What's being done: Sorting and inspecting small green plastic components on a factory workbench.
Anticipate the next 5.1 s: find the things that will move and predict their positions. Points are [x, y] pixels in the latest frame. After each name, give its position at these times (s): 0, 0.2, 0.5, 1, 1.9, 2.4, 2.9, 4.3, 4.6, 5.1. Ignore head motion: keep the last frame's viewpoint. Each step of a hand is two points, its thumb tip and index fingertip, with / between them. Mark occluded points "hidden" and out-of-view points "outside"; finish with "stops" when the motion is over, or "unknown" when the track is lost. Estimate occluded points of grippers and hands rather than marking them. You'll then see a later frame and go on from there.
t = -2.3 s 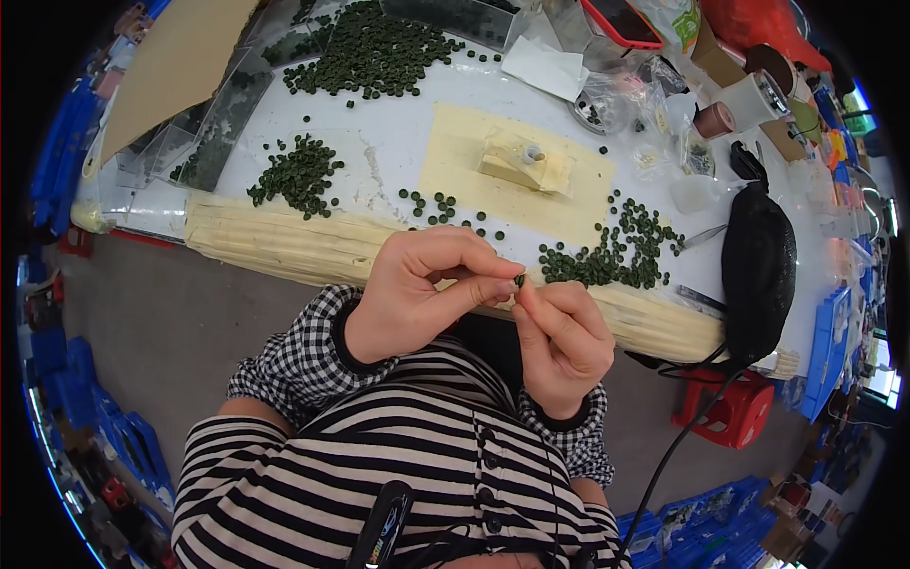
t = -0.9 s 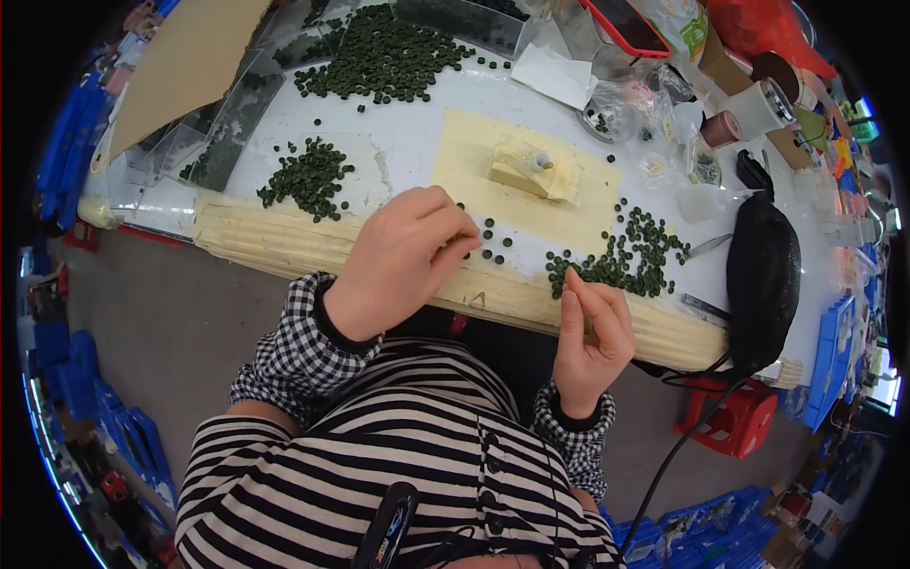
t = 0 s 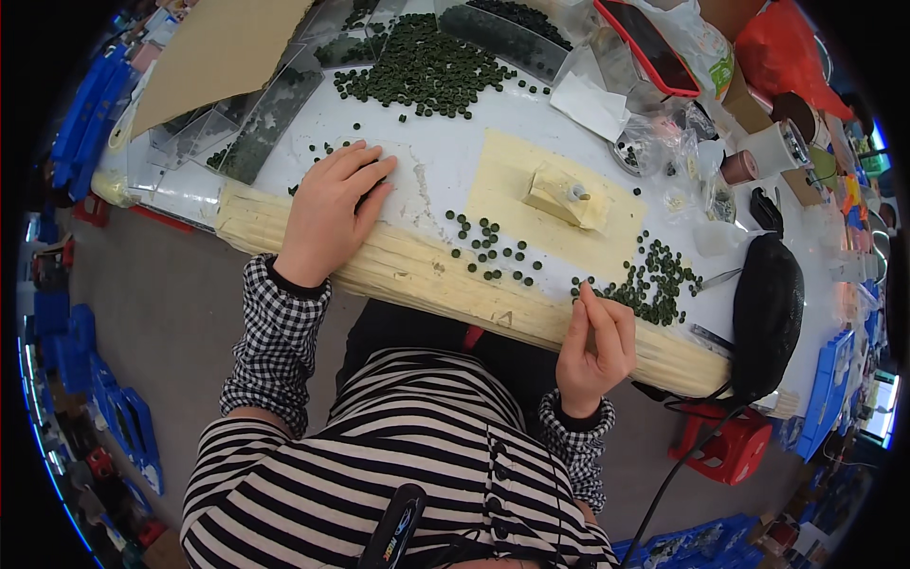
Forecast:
small green plastic cap: hidden hidden hidden hidden hidden [575, 285] [545, 297] [554, 294] [549, 291] [552, 281]
handful of small green plastic parts: hidden [342, 184] [339, 182] [316, 162] hidden hidden hidden hidden hidden hidden
left hand: [384, 186]/[388, 165] [376, 188]/[382, 172] [367, 186]/[376, 172] [331, 139]/[345, 133] [494, 243]/[521, 234] [508, 265]/[532, 263] [526, 286]/[534, 302] [533, 281]/[538, 302] [533, 281]/[541, 297] [537, 279]/[550, 275]

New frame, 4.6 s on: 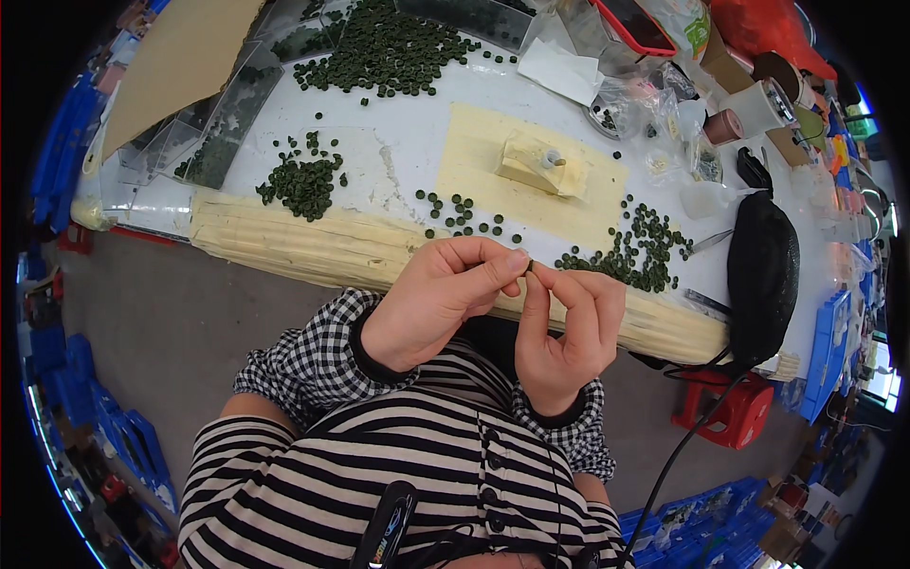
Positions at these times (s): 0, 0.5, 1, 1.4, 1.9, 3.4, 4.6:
left hand: [512, 255]/[522, 272] [515, 254]/[529, 247] [511, 274]/[525, 257] [515, 280]/[530, 261] [511, 281]/[527, 261] [509, 285]/[527, 263] [512, 283]/[529, 269]
right hand: [533, 276]/[544, 266] [527, 284]/[537, 260] [528, 292]/[538, 263] [524, 301]/[535, 269] [525, 303]/[535, 273] [527, 312]/[538, 283] [584, 288]/[595, 265]

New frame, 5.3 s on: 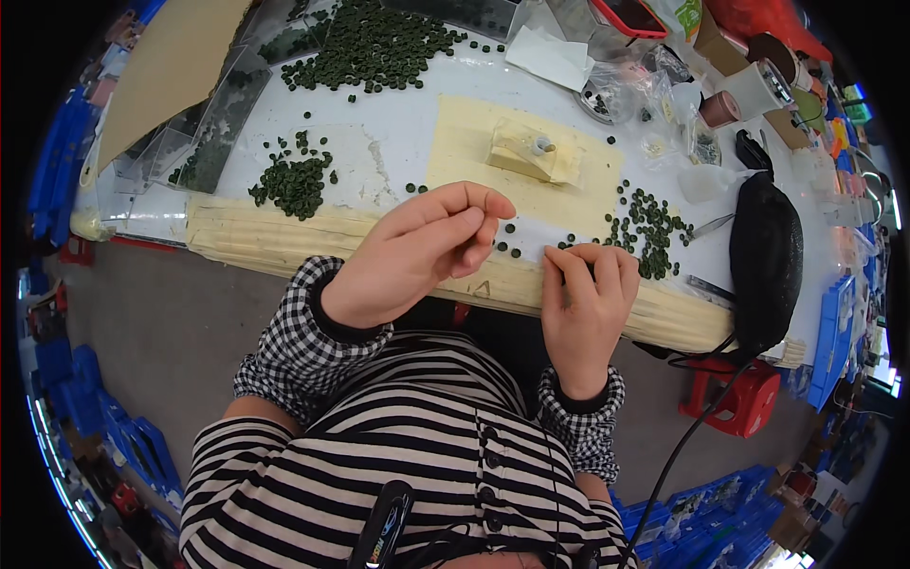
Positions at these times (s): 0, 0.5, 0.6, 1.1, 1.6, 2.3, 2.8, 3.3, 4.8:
small green plastic cap: hidden hidden [553, 260] [551, 272] [528, 260] [523, 258] [530, 267] [550, 276] [530, 271]
left hand: [477, 212]/[507, 212] [468, 196]/[505, 209] [483, 205]/[515, 214] [501, 232]/[525, 249] [512, 244]/[528, 259] [507, 276]/[519, 251] [513, 279]/[528, 256] [527, 293]/[548, 264] [509, 283]/[519, 266]
right hand: [552, 263]/[558, 255] [551, 266]/[558, 259] [555, 267]/[561, 257] [545, 282]/[555, 268] [531, 272]/[543, 264] [528, 273]/[535, 260] [530, 291]/[538, 269] [537, 301]/[552, 279] [527, 301]/[535, 274]

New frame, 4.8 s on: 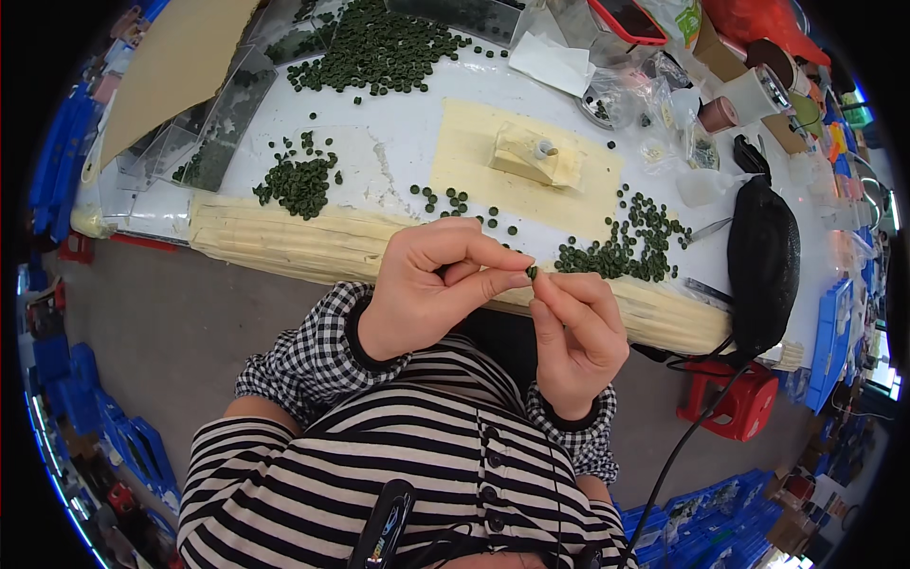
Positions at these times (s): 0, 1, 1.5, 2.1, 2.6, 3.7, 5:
small green plastic cap: [532, 272] [480, 257] stops
small green plastic cap: hidden hidden hidden hidden [563, 252] [533, 262] [527, 260]
handful of small green plastic parts: hidden hidden hidden [430, 227] hidden [454, 261] [451, 264]
left hand: [511, 283]/[521, 266] [469, 261]/[477, 251] [453, 205]/[478, 202] [436, 183]/[477, 187] [487, 235]/[511, 234] [506, 275]/[515, 250] [503, 276]/[517, 253]
right hand: [528, 301]/[537, 274] [589, 260]/[595, 247] [556, 254]/[563, 248] [553, 254]/[564, 249] [559, 258]/[573, 261] [530, 277]/[536, 262] [529, 283]/[535, 261]

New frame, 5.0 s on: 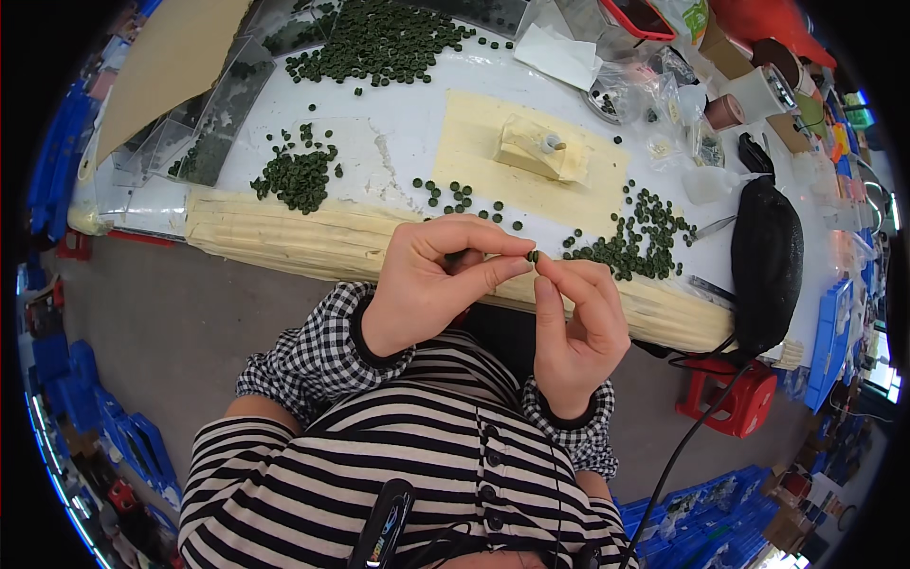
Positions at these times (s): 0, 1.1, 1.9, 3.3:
small green plastic cap: [533, 256] [531, 260] [525, 264] [515, 269]
handful of small green plastic parts: [455, 260] [455, 256] [451, 259] [432, 218]
left hand: [508, 272]/[523, 249] [506, 269]/[520, 251] [502, 278]/[517, 260] [427, 172]/[463, 180]
right hand: [536, 280]/[542, 258] [525, 290]/[535, 262] [523, 291]/[532, 268] [576, 249]/[585, 246]

